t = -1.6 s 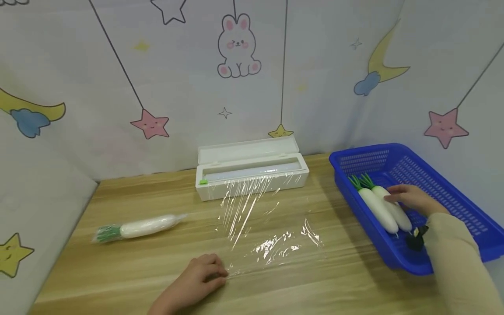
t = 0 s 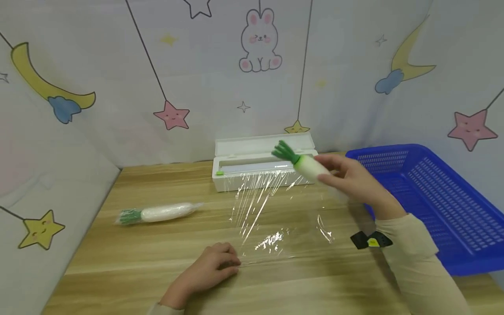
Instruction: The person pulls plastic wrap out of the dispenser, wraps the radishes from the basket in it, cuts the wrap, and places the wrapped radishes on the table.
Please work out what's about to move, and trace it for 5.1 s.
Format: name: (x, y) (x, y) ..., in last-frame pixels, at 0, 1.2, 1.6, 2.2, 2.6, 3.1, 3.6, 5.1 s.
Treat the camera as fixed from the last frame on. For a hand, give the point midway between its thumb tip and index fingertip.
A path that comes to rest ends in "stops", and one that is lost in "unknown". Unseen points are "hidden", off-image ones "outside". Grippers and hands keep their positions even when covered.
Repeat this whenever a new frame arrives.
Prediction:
white radish with green leaves: (314, 171) (272, 231) (271, 233) (273, 235) (278, 235) (280, 228) stops
clear plastic wrap sheet: (282, 219) (279, 212) (279, 213) (279, 214) (279, 215) (279, 217) (280, 218) (277, 207)
left hand: (236, 265) (236, 265) (236, 265) (236, 265) (236, 265) (235, 262) (231, 258) (227, 223)
right hand: (309, 168) (268, 231) (268, 234) (270, 236) (277, 234) (315, 239) (325, 252) (315, 217)

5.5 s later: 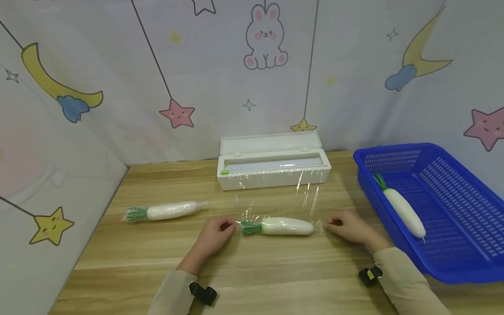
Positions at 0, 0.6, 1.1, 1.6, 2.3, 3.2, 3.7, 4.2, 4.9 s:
white radish with green leaves: (283, 227) (283, 227) (284, 228) (282, 225) (282, 216) (279, 204) (277, 198) (275, 193) (272, 189)
clear plastic wrap sheet: (280, 206) (282, 207) (283, 208) (282, 206) (280, 201) (276, 190) (276, 187) (274, 184) (271, 181)
left hand: (233, 225) (232, 223) (258, 241) (259, 233) (259, 219) (257, 205) (255, 201) (254, 197) (252, 194)
right hand: (320, 227) (318, 220) (297, 233) (292, 228) (287, 215) (285, 203) (283, 198) (282, 192) (281, 189)

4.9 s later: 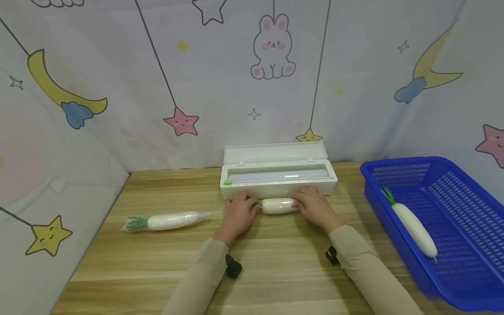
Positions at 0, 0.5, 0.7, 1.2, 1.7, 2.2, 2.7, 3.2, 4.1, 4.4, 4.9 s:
white radish with green leaves: (280, 206) (279, 209) (278, 213) (270, 218) (285, 216) stops
clear plastic wrap sheet: (281, 199) (280, 201) (278, 203) (270, 209) (282, 204) stops
green slide cutter: (228, 182) (228, 182) (228, 182) (228, 182) (228, 182) (228, 181) (227, 182) (228, 182) (302, 178) (331, 176) (332, 178)
left hand: (256, 205) (254, 204) (251, 202) (247, 204) (226, 183) stops
right hand: (286, 200) (285, 202) (282, 200) (265, 202) (240, 180) (225, 181) (224, 183) (227, 182) (298, 176) (329, 175) (331, 176)

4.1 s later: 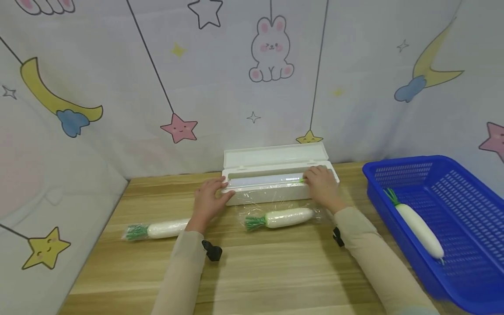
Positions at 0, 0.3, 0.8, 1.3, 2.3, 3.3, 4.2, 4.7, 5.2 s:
white radish with green leaves: (285, 218) (285, 218) (285, 218) (285, 218) (285, 218) (285, 218) (296, 238) (294, 236) (291, 235)
clear plastic wrap sheet: (284, 208) (284, 208) (284, 208) (289, 215) (291, 221) (294, 227) (301, 243) (297, 243) (293, 239)
green slide cutter: (303, 180) (333, 178) stops
left hand: (228, 187) (228, 187) (226, 186) (223, 188) (230, 191) (231, 200) (232, 234) (233, 239) (234, 234)
right hand: (299, 179) (330, 177) (332, 178) (328, 183) (325, 184) (335, 192) (342, 223) (335, 228) (330, 223)

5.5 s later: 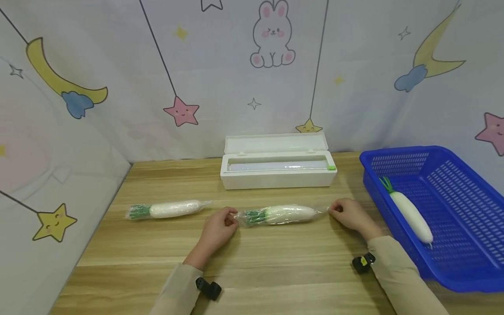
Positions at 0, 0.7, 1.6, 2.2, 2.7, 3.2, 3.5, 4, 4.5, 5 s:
white radish with green leaves: (285, 214) (285, 212) (283, 223) (280, 239) (279, 248) (255, 283) (254, 298) (262, 252) (211, 243) (156, 235)
clear plastic wrap sheet: (285, 214) (285, 213) (283, 225) (281, 242) (279, 251) (256, 289) (253, 303) (261, 257) (207, 248) (149, 238)
left hand: (234, 218) (241, 214) (232, 224) (228, 234) (226, 232) (237, 218) (248, 234) (222, 219) (171, 233) (121, 237)
right hand: (325, 211) (315, 209) (320, 220) (316, 231) (313, 247) outside outside (290, 259) (250, 228) (200, 222)

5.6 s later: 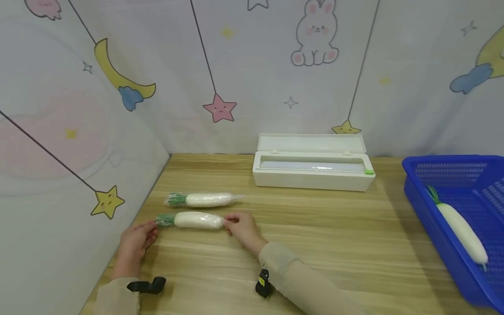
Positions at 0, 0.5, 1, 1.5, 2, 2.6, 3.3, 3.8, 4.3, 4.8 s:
left hand: (156, 222) (154, 226) (150, 223) (201, 185) (257, 171) (266, 168) (264, 166) (264, 161) (264, 160) (262, 157)
right hand: (220, 220) (221, 225) (228, 224) (286, 189) (345, 163) (354, 170) stops

